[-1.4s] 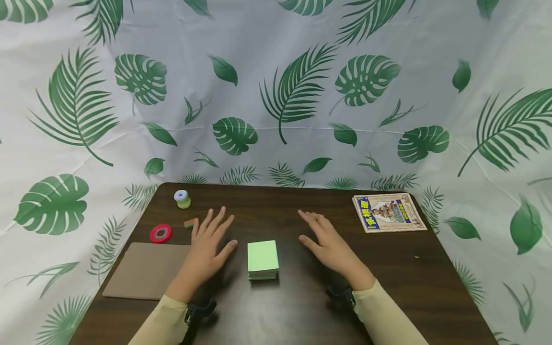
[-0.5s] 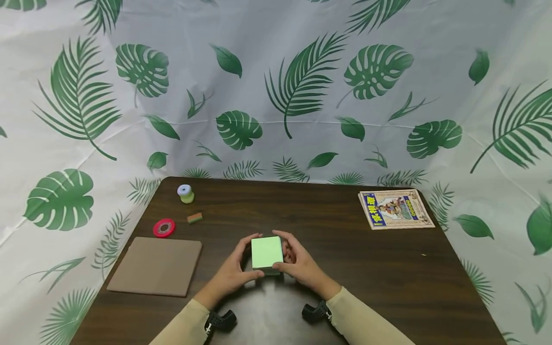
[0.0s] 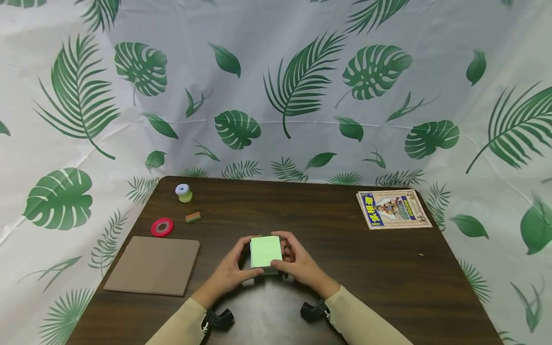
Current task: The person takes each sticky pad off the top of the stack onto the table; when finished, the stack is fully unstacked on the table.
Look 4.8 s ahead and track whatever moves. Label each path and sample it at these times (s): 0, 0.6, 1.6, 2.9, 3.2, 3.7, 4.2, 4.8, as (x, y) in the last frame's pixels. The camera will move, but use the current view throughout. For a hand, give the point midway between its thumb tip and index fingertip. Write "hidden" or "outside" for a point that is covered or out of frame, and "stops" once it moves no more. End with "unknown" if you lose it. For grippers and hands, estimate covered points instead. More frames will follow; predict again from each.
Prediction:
green sticky pad: (266, 251) (280, 240) (324, 193) (319, 198) stops
right hand: (275, 247) (287, 237) (329, 198) (325, 201) (314, 205) (286, 226) (275, 245) (273, 249)

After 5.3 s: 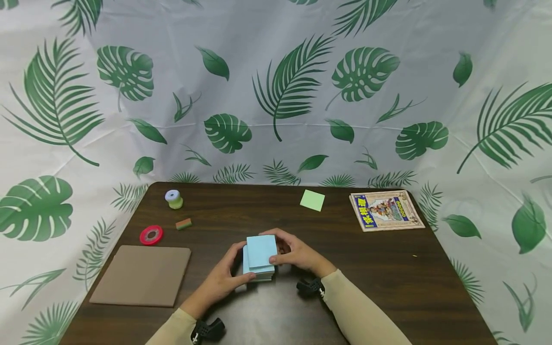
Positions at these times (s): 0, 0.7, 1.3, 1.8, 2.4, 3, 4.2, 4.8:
blue sticky pad: (262, 251) (269, 238) (281, 216) (278, 207) (275, 201) stops
right hand: (267, 247) (275, 234) (287, 222) (282, 211) (279, 203) (281, 200) (279, 220) (265, 246)

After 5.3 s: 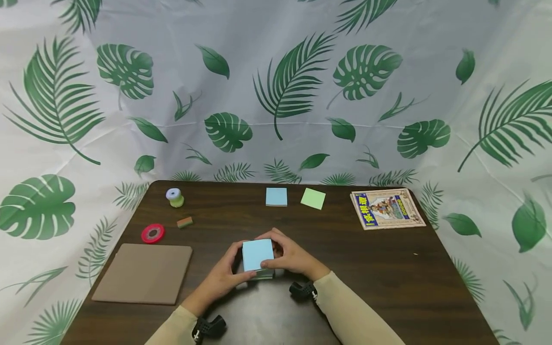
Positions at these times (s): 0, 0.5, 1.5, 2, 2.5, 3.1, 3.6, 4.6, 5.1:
blue sticky pad: (258, 254) (263, 245) (310, 207) (341, 202) (335, 204) (329, 205) stops
right hand: (262, 252) (266, 241) (318, 207) (345, 203) (341, 206) (332, 210) (331, 208) (281, 232) (268, 257)

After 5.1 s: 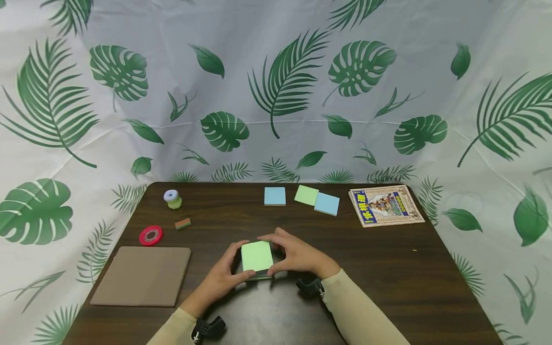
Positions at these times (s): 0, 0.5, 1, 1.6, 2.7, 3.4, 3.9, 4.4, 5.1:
green sticky pad: (257, 256) (258, 255) (260, 254) (270, 238) (269, 218) stops
right hand: (265, 256) (264, 255) (267, 251) (279, 233) (279, 217) (276, 221) (276, 222) (277, 221) (266, 245)

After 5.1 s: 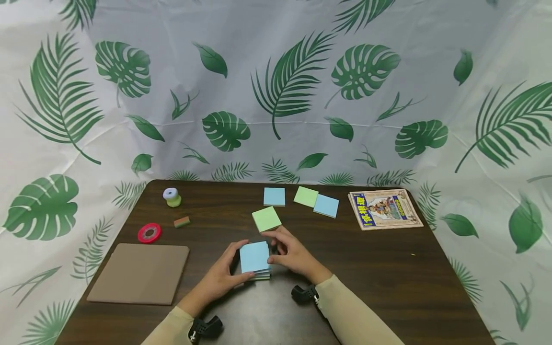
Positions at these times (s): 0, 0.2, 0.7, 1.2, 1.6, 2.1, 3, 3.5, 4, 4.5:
blue sticky pad: (254, 257) (255, 256) (255, 256) (257, 256) (260, 250) (266, 237) (297, 215) stops
right hand: (266, 247) (262, 253) (261, 256) (263, 254) (265, 249) (273, 234) (304, 215) (303, 218) (301, 221) (298, 222)

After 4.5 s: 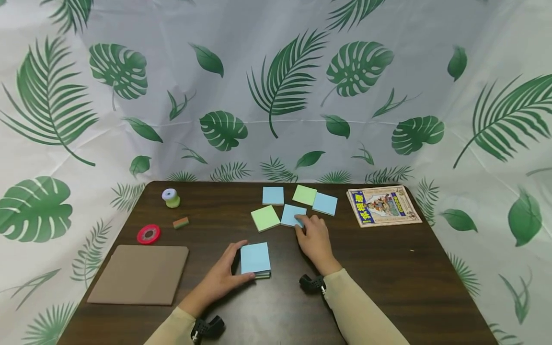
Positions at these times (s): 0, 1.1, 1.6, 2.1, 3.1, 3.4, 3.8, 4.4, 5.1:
blue sticky pad: (255, 258) (255, 257) (255, 257) (264, 251) (286, 237) (299, 233) (320, 223) stops
right hand: (297, 221) (262, 253) (263, 256) (271, 247) (292, 232) (304, 225) (323, 218) (319, 223) (310, 219)

